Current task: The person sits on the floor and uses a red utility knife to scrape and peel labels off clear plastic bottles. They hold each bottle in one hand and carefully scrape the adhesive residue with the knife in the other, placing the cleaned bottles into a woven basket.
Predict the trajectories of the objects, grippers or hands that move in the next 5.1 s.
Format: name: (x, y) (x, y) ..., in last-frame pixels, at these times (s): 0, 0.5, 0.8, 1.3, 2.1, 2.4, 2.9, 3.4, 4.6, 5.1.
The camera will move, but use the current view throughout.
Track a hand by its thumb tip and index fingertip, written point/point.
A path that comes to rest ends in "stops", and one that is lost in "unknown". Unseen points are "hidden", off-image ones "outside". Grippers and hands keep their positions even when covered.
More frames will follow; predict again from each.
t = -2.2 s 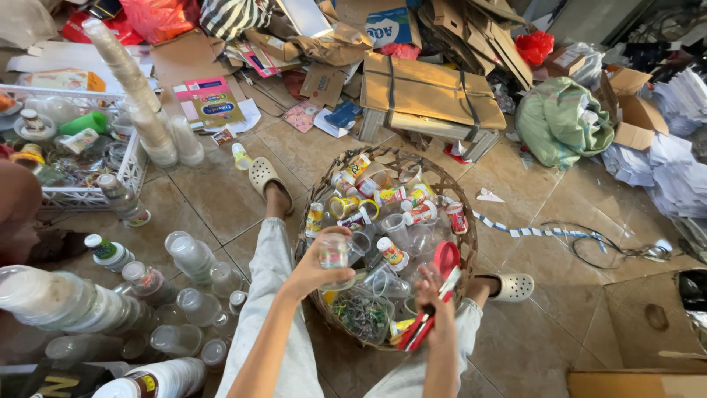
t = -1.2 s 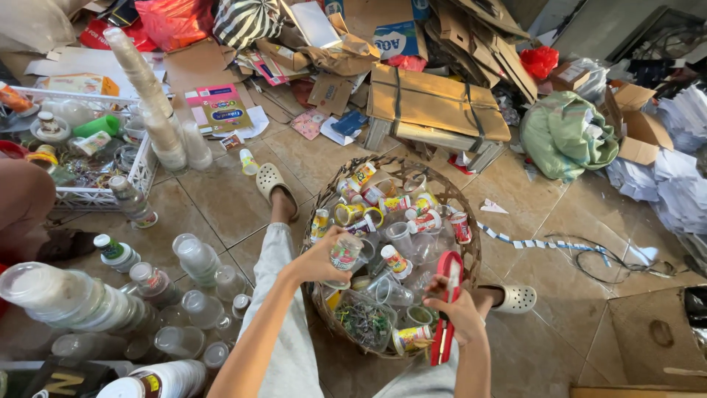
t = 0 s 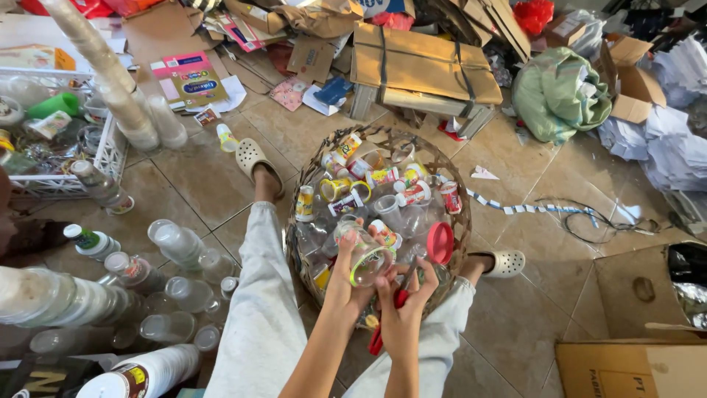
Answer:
clear plastic cup with printed label: (363, 254) (368, 250) (368, 257) (351, 273) (353, 263) (354, 260) (356, 258) (350, 263) (377, 264) (371, 264)
red utility knife: (394, 307) (408, 304) (397, 307) (395, 310) (390, 291) (387, 293) (387, 292) (379, 291) (404, 293) (396, 292)
left hand: (352, 237)/(362, 223) (357, 241)/(374, 226) (374, 260)/(372, 234) (382, 278)/(348, 238) (375, 267)/(357, 236) (372, 263)/(368, 243) (371, 264)/(367, 244) (363, 264)/(358, 247) (397, 267)/(390, 258) (392, 266)/(378, 247)
right hand: (380, 284)/(418, 261) (379, 295)/(408, 277) (380, 310)/(385, 299) (382, 315)/(384, 309) (380, 292)/(381, 296) (378, 290)/(376, 289) (376, 291)/(376, 295) (370, 284)/(366, 280) (408, 282)/(400, 281) (401, 280)/(395, 281)

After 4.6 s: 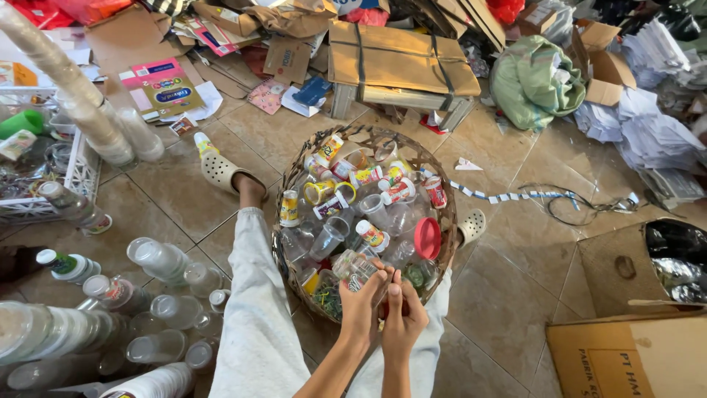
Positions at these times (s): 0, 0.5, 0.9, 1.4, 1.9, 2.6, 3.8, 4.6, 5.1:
clear plastic cup with printed label: (361, 273) (355, 274) (354, 273) (356, 275) (349, 282) (357, 290) (348, 270) (343, 269) (347, 264)
red utility knife: (391, 301) (383, 300) (380, 302) (383, 302) (376, 312) (384, 318) (419, 312) (394, 314) (397, 320)
left hand: (382, 275)/(375, 265) (376, 274)/(361, 255) (373, 271)/(362, 258) (377, 275)/(365, 261) (378, 285)/(368, 271) (383, 288)/(373, 277) (360, 278)/(351, 254) (362, 278)/(340, 240) (342, 260)/(340, 234)
right hand: (394, 289)/(386, 288) (387, 287)/(381, 289) (379, 290)/(374, 287) (379, 296)/(374, 295) (384, 301)/(381, 292) (392, 310)/(382, 307) (426, 287)/(417, 278) (388, 285)/(394, 270) (410, 295)/(409, 271)

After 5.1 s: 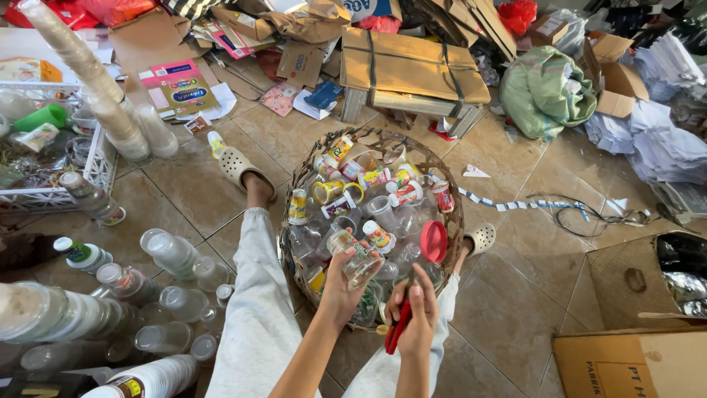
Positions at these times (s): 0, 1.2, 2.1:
right hand: (416, 289)/(416, 266) (443, 288)/(441, 263) (440, 287)/(441, 269)

